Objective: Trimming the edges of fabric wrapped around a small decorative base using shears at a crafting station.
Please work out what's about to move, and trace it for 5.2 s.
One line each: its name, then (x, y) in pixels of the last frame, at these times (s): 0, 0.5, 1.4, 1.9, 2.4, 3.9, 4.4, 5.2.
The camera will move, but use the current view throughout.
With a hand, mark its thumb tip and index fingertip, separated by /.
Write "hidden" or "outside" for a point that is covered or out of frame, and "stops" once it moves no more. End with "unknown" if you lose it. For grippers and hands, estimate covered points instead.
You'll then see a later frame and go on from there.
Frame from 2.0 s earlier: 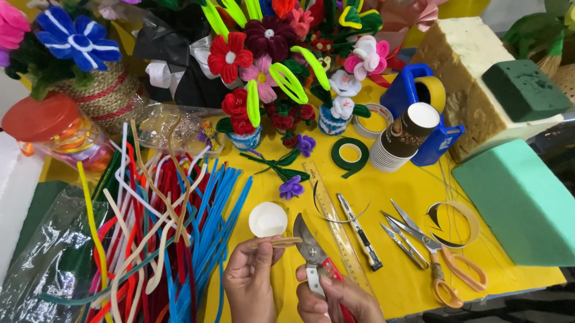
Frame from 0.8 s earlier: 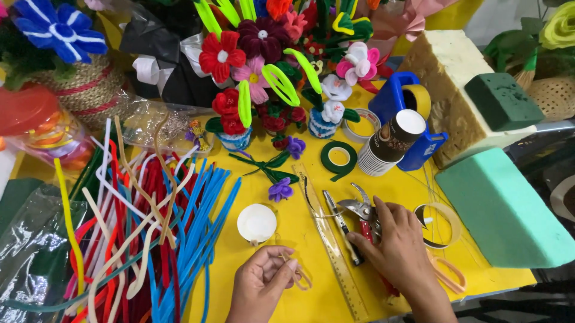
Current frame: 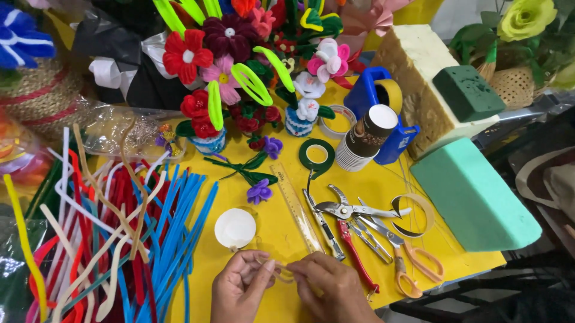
small cut-down paper cup: (235, 229) (235, 229) (235, 229) (235, 229) (235, 229) (252, 265) (251, 269) (249, 270)
short tan pipe cleaner piece: (280, 267) (276, 269) (269, 273) (267, 277) (275, 279) (261, 275) (264, 286) (261, 285)
short tan pipe cleaner piece: (284, 277) (279, 297) stops
left hand: (273, 263)/(271, 258) (269, 267)/(272, 271) (258, 265)/(262, 276) (256, 268)/(261, 279) (264, 277)/(259, 263) (261, 277)/(260, 250) (260, 277)/(257, 233) (261, 273)/(254, 225)
right hand: (296, 274)/(287, 265) (286, 282)/(286, 274) (281, 282)/(285, 277) (281, 290)/(283, 287) (285, 291)/(282, 289) (264, 289)/(261, 278) (259, 267)/(249, 261) (252, 255)/(255, 264)

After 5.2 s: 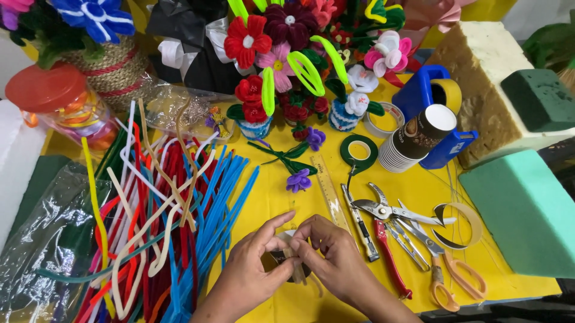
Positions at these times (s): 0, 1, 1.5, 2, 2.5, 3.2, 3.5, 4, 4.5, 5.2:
small cut-down paper cup: (287, 253) (290, 255) (291, 254) (289, 253) (290, 255) (290, 254) (291, 254) (281, 235) (287, 235) (286, 241)
short tan pipe cleaner piece: (299, 269) (300, 269) (300, 270) (298, 269) (299, 271) (302, 270) (306, 273) (281, 239) (289, 242) (291, 247)
left hand: (301, 257)/(296, 211) (302, 259)/(298, 209) (302, 262)/(299, 209) (300, 260)/(294, 204) (302, 261)/(295, 205) (305, 260)/(290, 204) (305, 265)/(293, 205) (279, 236)/(269, 206) (285, 240)/(283, 219) (283, 240)/(289, 233)
right hand: (294, 239)/(294, 248) (301, 247)/(293, 237) (298, 243)/(298, 249) (302, 247)/(299, 241) (300, 250)/(289, 237) (300, 251)/(295, 248) (304, 251)/(306, 256) (309, 245)/(304, 247) (304, 245)/(301, 250) (303, 250)/(301, 255)

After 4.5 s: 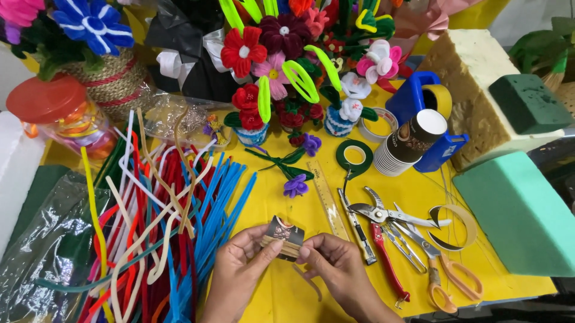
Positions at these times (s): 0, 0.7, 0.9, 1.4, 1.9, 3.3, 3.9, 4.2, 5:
small cut-down paper cup: (284, 240) (283, 245) (282, 247) (282, 243) (285, 246) (282, 238) (286, 240) (285, 239) (301, 231)
short tan pipe cleaner piece: (287, 246) (288, 252) (286, 255) (288, 251) (292, 251) (295, 252) (299, 254) (295, 246) (301, 235)
left hand: (282, 244)/(280, 223) (280, 245)/(286, 237) (283, 248)/(292, 240) (283, 245)/(290, 238) (284, 245)/(291, 235) (293, 258)/(285, 255) (293, 257)/(291, 256) (286, 244)/(291, 237) (282, 243)/(285, 233)
right hand: (301, 249)/(299, 254) (300, 254)/(298, 259) (297, 258)/(297, 261) (303, 247)/(301, 259) (305, 247)/(301, 249) (309, 247)/(307, 244) (312, 249)/(307, 250) (312, 243)/(303, 244) (319, 238)/(314, 244)

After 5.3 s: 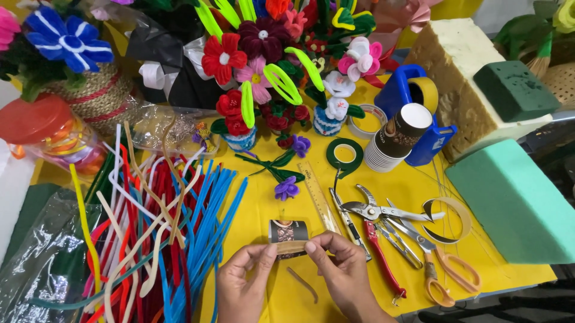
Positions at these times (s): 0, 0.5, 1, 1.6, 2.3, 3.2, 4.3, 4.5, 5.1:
small cut-down paper cup: (288, 239) (288, 234) (284, 235) (284, 234) (284, 234) (279, 252) stops
short tan pipe cleaner piece: (305, 284) (305, 284) (305, 284) (305, 284) (305, 284) (290, 267) (287, 265) stops
left hand: (274, 249)/(281, 249) (272, 248)/(275, 252) (269, 249)/(272, 252) (266, 246)/(273, 250) (274, 244)/(281, 243) (275, 252)/(280, 239) (277, 250)/(282, 231) (277, 250)/(281, 229) (276, 249)/(273, 223)
right hand: (308, 244)/(304, 250) (308, 242)/(304, 245) (303, 246)/(300, 248) (303, 246)/(301, 249) (301, 246)/(298, 249) (301, 266)/(305, 268) (298, 273)/(294, 266) stops

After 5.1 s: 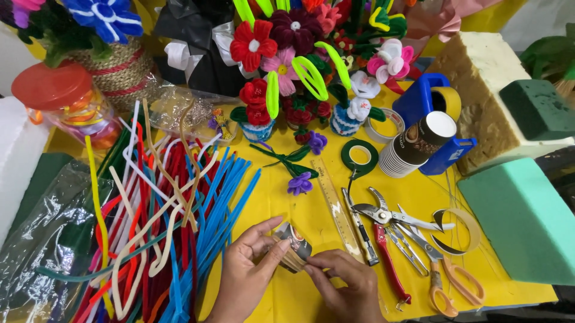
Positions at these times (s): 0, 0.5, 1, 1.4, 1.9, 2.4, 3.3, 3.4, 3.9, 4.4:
short tan pipe cleaner piece: (296, 257) (299, 258) (298, 262) (299, 264) (287, 256) stops
left hand: (287, 244)/(285, 218) (292, 248)/(285, 218) (291, 250)/(284, 215) (293, 249)/(284, 213) (306, 264)/(286, 213) (301, 259)/(280, 212) (301, 256)/(278, 211) (301, 256)/(279, 212) (304, 261)/(288, 218) (302, 263)/(287, 217)
right hand: (304, 267)/(307, 262) (310, 264)/(312, 273) (308, 270)/(311, 277) (311, 271)/(316, 280) (308, 270)/(311, 278) (314, 268)/(309, 271) (317, 262)/(308, 267) (314, 263)/(309, 269) (317, 264)/(312, 271) (315, 267)/(313, 275)

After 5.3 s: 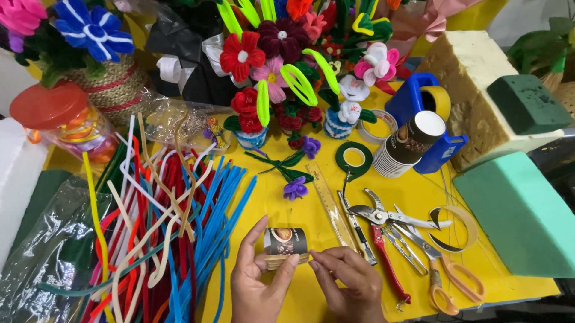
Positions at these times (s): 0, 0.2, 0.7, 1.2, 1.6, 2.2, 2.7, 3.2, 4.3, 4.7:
small cut-down paper cup: (286, 247) (286, 247) (292, 250) (300, 238) (286, 260) (290, 283) (293, 282) (295, 284) (294, 297) (294, 296)
short tan pipe cleaner piece: (280, 257) (284, 261) (286, 263) (297, 247) (286, 264) (295, 278) (299, 282) (301, 284) (304, 299) (302, 300)
left hand: (297, 258)/(266, 219) (301, 260)/(270, 221) (306, 264)/(275, 219) (300, 257)/(268, 219) (288, 264)/(269, 210) (299, 292)/(294, 230) (306, 308)/(298, 230) (307, 308)/(297, 224) outside/(311, 246) outside/(307, 240)
right hand: (311, 262)/(312, 251) (310, 262)/(310, 252) (312, 262)/(308, 267) (319, 253)/(314, 257) (320, 257)/(314, 249) (298, 268)/(298, 272) (303, 263)/(302, 266) (301, 268)/(301, 262) (306, 280)/(308, 284) (295, 277)/(308, 288)

